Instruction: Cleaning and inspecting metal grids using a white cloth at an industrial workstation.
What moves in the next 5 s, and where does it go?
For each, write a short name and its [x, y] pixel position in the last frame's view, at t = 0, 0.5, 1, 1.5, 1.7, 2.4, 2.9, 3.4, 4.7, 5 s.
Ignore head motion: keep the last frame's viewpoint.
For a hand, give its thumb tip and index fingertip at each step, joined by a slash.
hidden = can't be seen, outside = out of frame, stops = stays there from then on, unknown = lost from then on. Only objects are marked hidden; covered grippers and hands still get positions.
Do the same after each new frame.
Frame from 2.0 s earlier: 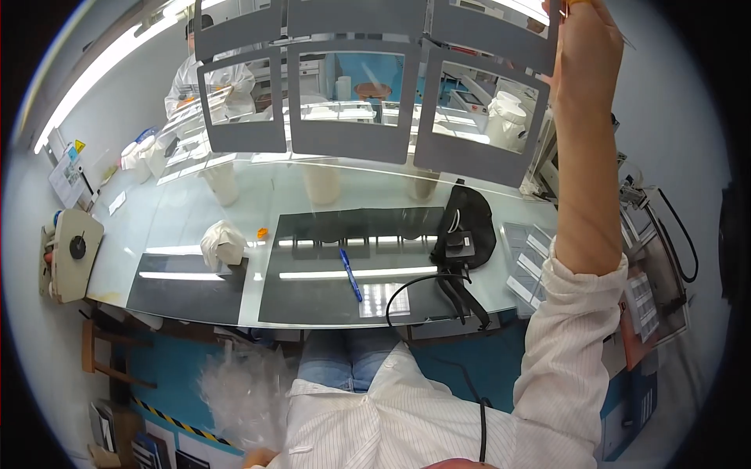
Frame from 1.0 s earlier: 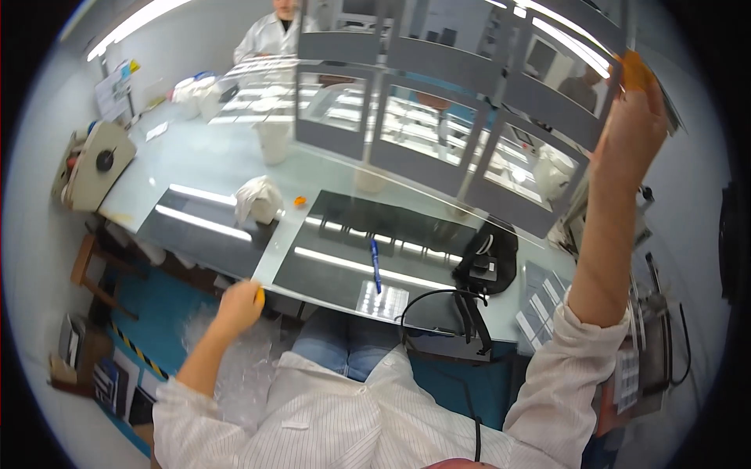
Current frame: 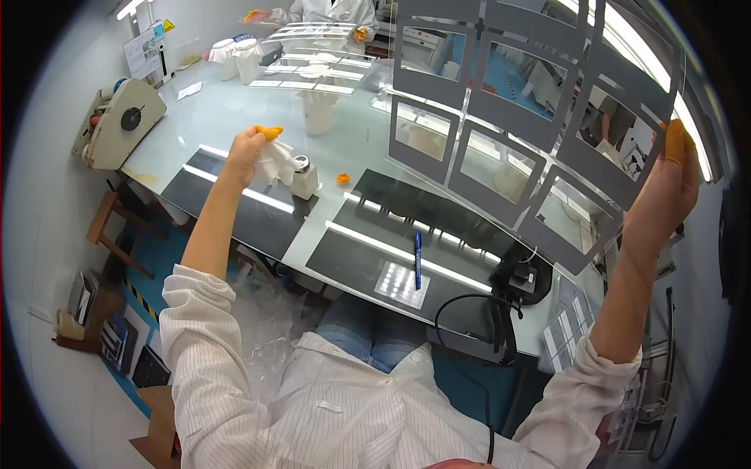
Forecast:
clear sheet with gray grid frames: [524, 80] [583, 44] [599, 15] outside outside [606, 14] outside outside [538, 0] [538, 61]
white cloth: [276, 162] [307, 178] [408, 178] [648, 186] [636, 216] [600, 267] [632, 268] [608, 274] [570, 289] [511, 322]
left hand: [270, 133]/[277, 134] [289, 179]/[296, 169] [371, 183]/[396, 161] [597, 223]/[656, 200] [588, 248]/[633, 229] [548, 283]/[577, 267] [591, 334]/[622, 223] [563, 309]/[597, 227] [534, 309]/[562, 243] [496, 335]/[513, 302]
right hand: [670, 152]/[672, 120] [714, 158]/[708, 140] unknown

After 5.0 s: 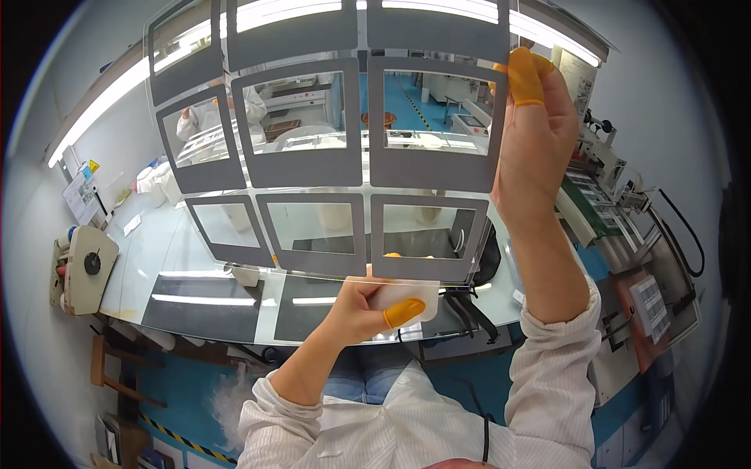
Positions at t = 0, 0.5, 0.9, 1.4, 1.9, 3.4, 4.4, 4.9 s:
clear sheet with gray grid frames: [296, 115] [375, 108] [378, 119] [389, 114] [419, 79] [475, 121] [438, 196] [396, 210]
white cloth: [411, 299] [354, 235] [366, 232] [370, 214] [365, 273] [230, 229] [294, 309] [298, 297]
left hand: [414, 316]/[416, 284] [339, 230]/[350, 202] [318, 197]/[320, 160] [322, 189]/[337, 177] [360, 266]/[374, 257] [237, 274]/[214, 242] [303, 284]/[304, 267] [292, 281]/[293, 269]
right hand: [516, 82]/[506, 52] [558, 86]/[547, 69] [542, 98]/[533, 75] [565, 90]/[556, 70] [607, 77]/[593, 63] [583, 109]/[577, 97] [579, 170]/[578, 157] [567, 190]/[566, 177]

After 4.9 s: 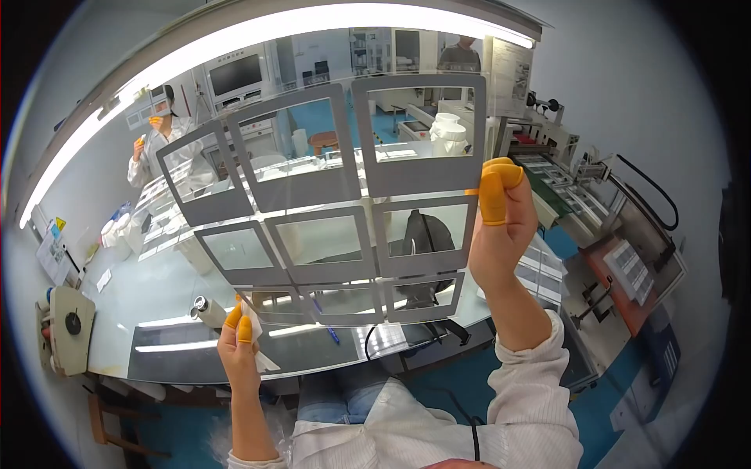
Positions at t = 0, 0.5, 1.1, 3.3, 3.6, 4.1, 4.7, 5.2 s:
clear sheet with gray grid frames: [319, 240] [289, 248] [253, 262] [252, 334] [247, 336] [260, 314] [238, 218] [202, 247]
white cloth: [255, 334] [225, 281] [281, 126] [324, 204] [262, 181] [241, 265] [286, 351] [250, 358]
left hand: [246, 321]/[246, 308] [229, 304]/[212, 277] [275, 207]/[288, 140] [229, 202]/[259, 187] [221, 210]/[259, 186] [228, 276]/[239, 258] [276, 339]/[278, 325] [232, 353]/[229, 338]
right hand: [487, 188]/[485, 174] [443, 190]/[445, 175] [428, 197]/[426, 174] [392, 202]/[385, 191] [373, 202]/[372, 198] [387, 194]/[383, 191] [351, 144]/[344, 141] [302, 285]/[302, 285]

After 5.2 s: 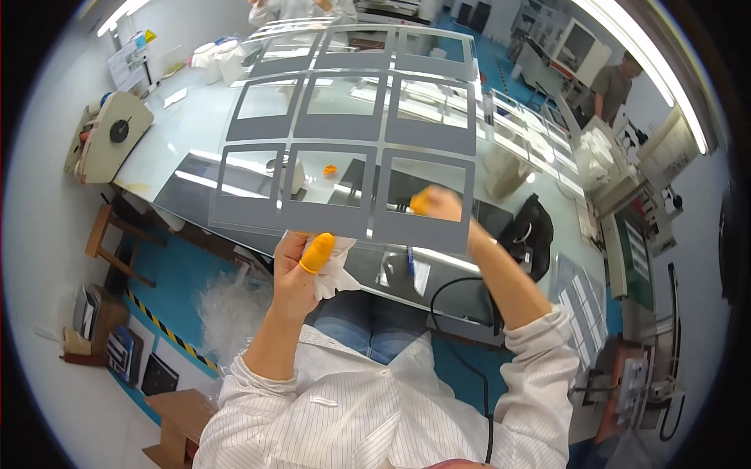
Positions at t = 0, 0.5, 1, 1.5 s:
clear sheet with gray grid frames: [344, 106] [284, 72] [395, 5] outside
white cloth: [333, 267] [315, 238] [394, 205] [486, 202]
blue pen: [411, 256] [359, 242] [439, 228] [497, 240]
left hand: [314, 251]/[318, 230] [307, 223]/[313, 202] [374, 181]/[386, 164] [481, 174]/[495, 147]
right hand: [411, 204]/[408, 203] [384, 267]/[391, 263] [429, 271]/[439, 262] [475, 255]/[454, 262]

